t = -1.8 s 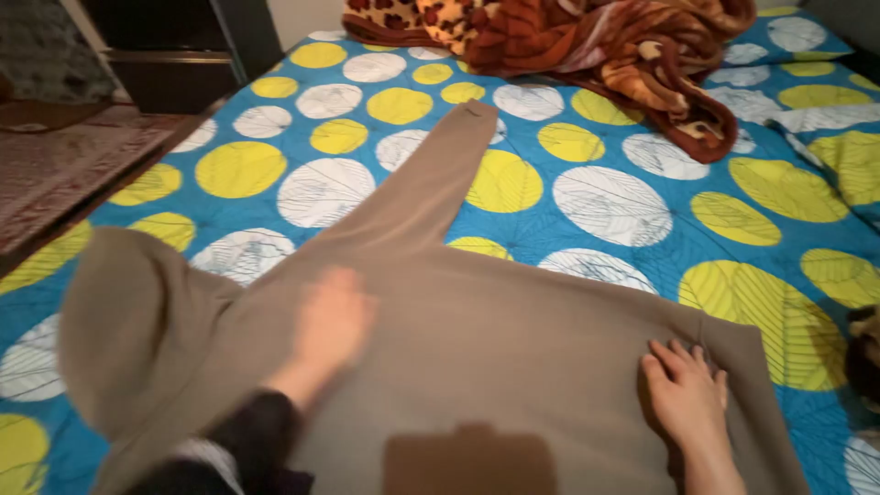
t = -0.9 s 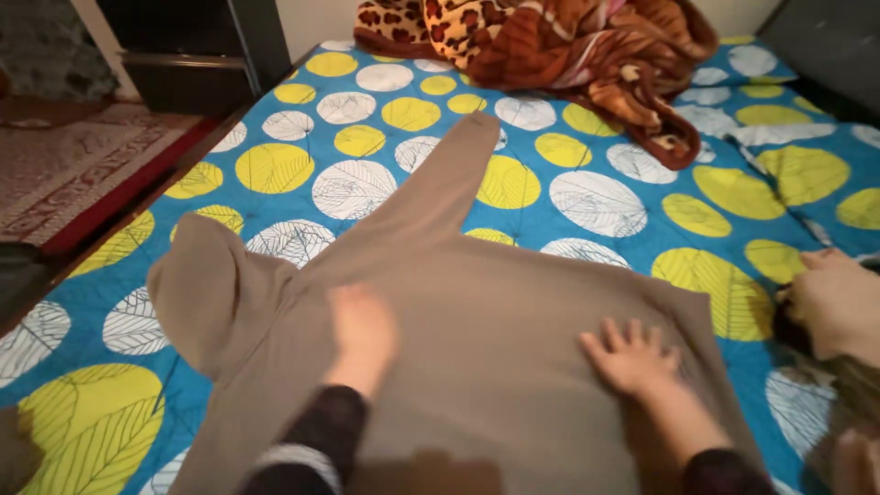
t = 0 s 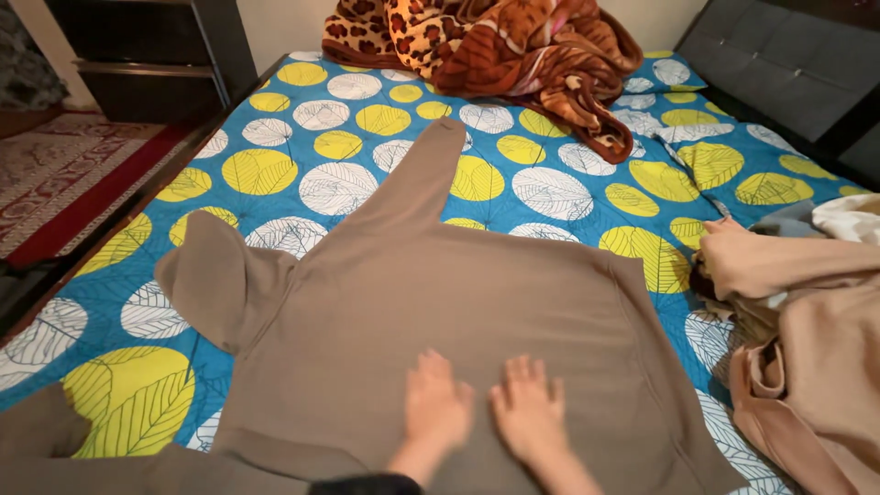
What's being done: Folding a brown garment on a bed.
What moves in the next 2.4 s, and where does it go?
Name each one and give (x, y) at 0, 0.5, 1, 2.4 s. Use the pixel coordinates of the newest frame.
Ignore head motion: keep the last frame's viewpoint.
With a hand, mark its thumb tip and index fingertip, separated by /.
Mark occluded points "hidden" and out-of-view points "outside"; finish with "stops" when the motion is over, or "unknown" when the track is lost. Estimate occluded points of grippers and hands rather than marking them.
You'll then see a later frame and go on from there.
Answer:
left hand: (463, 388)/(439, 358) (298, 378)/(257, 354) (305, 374)/(265, 352) (315, 368)/(302, 332)
right hand: (498, 392)/(515, 359) (649, 409)/(663, 377) (651, 402)/(669, 381) (661, 414)/(677, 383)

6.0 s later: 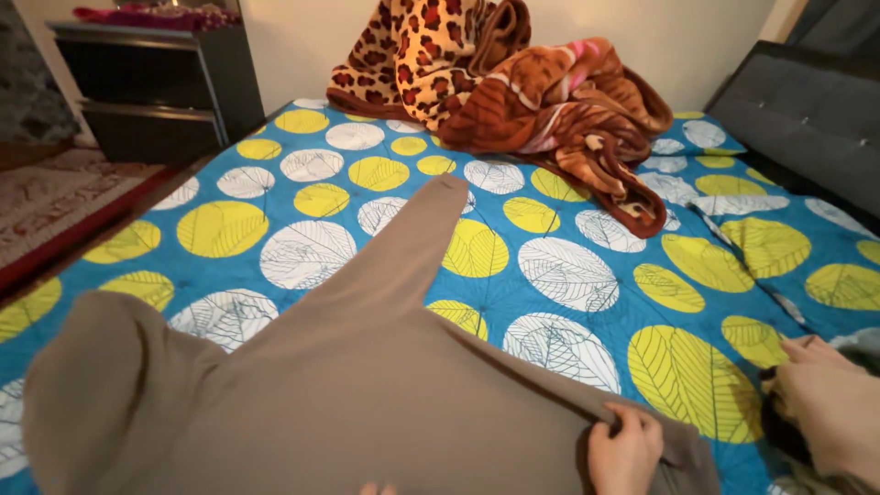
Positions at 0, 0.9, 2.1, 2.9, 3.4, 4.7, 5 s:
brown hoodie: (378, 433) (388, 427) (342, 430) (339, 472) (333, 483) outside outside
right hand: (603, 421)/(610, 405) (609, 412)/(611, 409) (615, 416)/(623, 415) (613, 428)/(621, 422) (604, 431)/(600, 422) outside outside

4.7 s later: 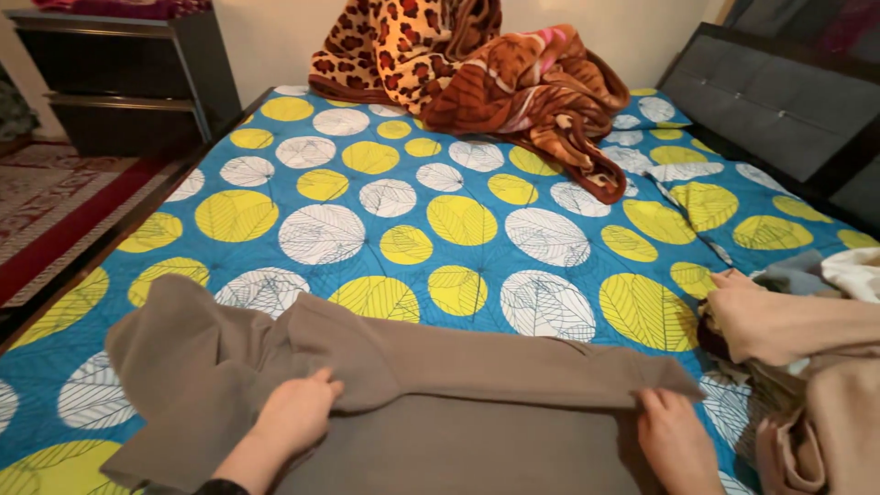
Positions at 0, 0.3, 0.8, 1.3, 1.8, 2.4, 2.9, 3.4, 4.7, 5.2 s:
left hand: (318, 414)/(334, 402) (378, 363)/(357, 355) (309, 303)/(303, 306) (450, 345)/(436, 305) (342, 433)/(352, 400) (382, 474)/(352, 434) (379, 474)/(352, 428) (387, 485)/(360, 438) (364, 488)/(364, 440) (352, 462)/(354, 442)
right hand: (640, 415)/(638, 395) (625, 391)/(623, 377) (640, 362)/(643, 355) (516, 370)/(522, 337) (624, 402)/(616, 367) (628, 403)/(618, 367) (629, 405)/(620, 372) (626, 409)/(619, 378) stops

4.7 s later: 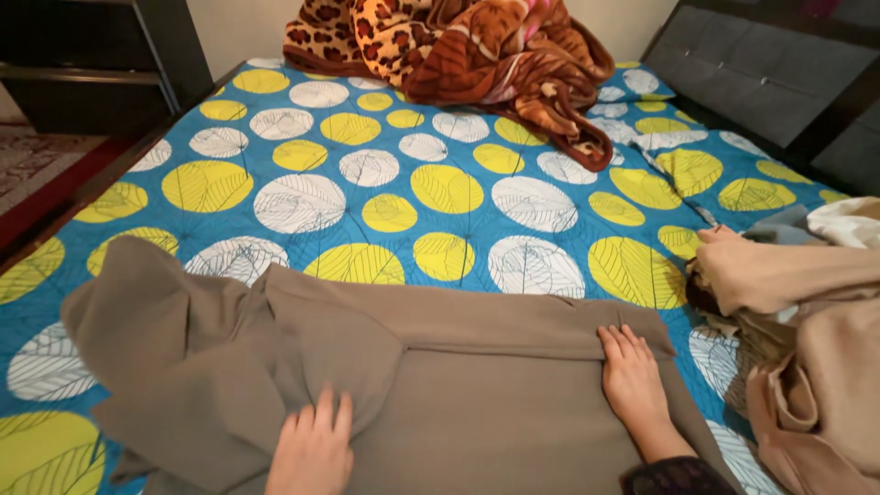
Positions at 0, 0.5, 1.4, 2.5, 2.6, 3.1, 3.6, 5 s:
left hand: (348, 447)/(347, 400) (334, 420)/(336, 400) (428, 344)/(412, 337) (392, 304)/(369, 280) stops
right hand: (609, 357)/(602, 330) (608, 364)/(601, 330) (552, 330)/(557, 330) (629, 314)/(618, 295) (626, 317)/(629, 310) (653, 304)/(664, 332) (654, 319)/(646, 311) (575, 316)/(583, 288)

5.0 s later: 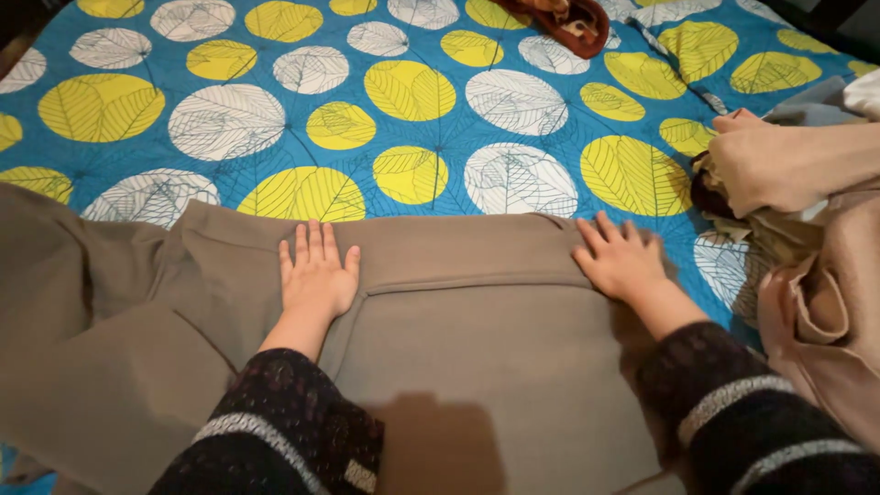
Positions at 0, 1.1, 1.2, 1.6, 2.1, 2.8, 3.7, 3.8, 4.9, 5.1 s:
brown hoodie: (357, 357) (365, 348) (369, 347) (364, 346) (355, 340) stops
left hand: (356, 251)/(325, 224) (223, 240)/(170, 240) (227, 239)/(180, 234) (223, 222)/(191, 219) (430, 238)/(416, 211) (424, 247)/(410, 214) (347, 239)/(328, 212) (311, 239)/(295, 213) (374, 238)/(349, 209) (268, 223)/(235, 202)
right hand: (570, 253)/(581, 218) (514, 248)/(533, 219) (514, 248)/(533, 220) (513, 248)/(533, 219) (515, 250)/(534, 220) (453, 251)/(469, 219) (557, 263)/(561, 223) (562, 256)/(579, 215) (570, 250)/(593, 219) (572, 249)/(594, 218)

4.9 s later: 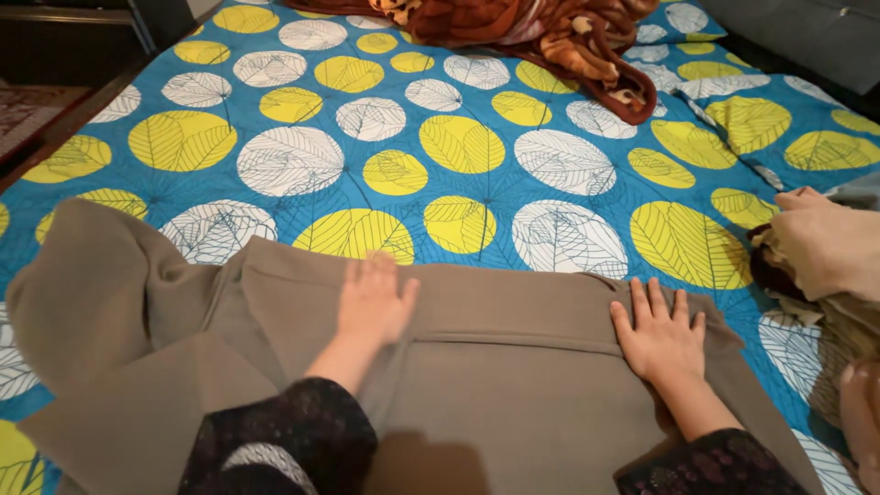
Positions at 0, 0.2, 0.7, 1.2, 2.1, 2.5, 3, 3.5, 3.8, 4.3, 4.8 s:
brown hoodie: (399, 388) (399, 388) (399, 388) (399, 388) (405, 404) (405, 404) (406, 395) stops
left hand: (414, 283)/(391, 252) (311, 261)/(282, 238) (477, 284)/(457, 261) (491, 305)/(467, 269) stops
right hand: (615, 308)/(638, 277) (616, 308)/(640, 276) (516, 372)/(564, 320) (629, 319)/(652, 285) (699, 297)/(707, 311) (695, 318)/(710, 276) (694, 324)/(701, 278) (628, 299)/(639, 271) (612, 313)/(632, 279) stops

